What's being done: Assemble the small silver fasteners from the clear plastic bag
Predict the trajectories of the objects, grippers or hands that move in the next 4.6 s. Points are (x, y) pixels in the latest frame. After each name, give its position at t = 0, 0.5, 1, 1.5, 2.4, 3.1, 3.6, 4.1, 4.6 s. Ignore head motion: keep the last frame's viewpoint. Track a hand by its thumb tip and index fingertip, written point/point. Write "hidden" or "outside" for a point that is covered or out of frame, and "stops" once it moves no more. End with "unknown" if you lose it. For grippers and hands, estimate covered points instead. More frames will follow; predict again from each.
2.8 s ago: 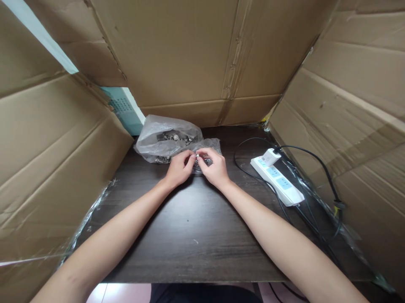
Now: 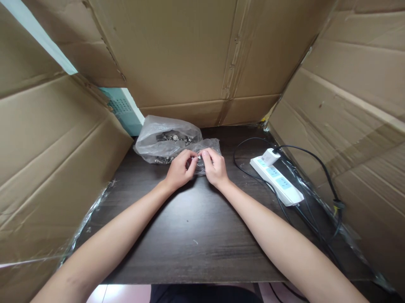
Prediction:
right hand: (203, 151)/(198, 158) (203, 151)/(198, 157) (198, 155)/(201, 163) (202, 157)/(205, 163) (203, 149)/(201, 160) (199, 156)/(199, 162) (198, 154)/(200, 166) (202, 156)/(201, 159) (201, 153)/(205, 164)

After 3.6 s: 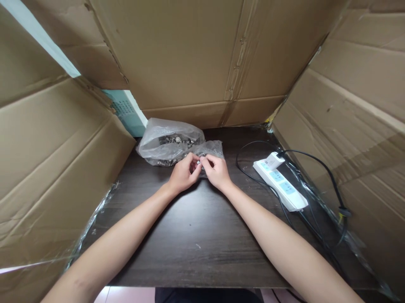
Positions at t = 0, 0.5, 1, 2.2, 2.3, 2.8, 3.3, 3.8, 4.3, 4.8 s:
right hand: (200, 157)/(203, 169) (205, 159)/(204, 162) (203, 156)/(207, 167) (207, 164)/(207, 167) (205, 161)/(206, 169) stops

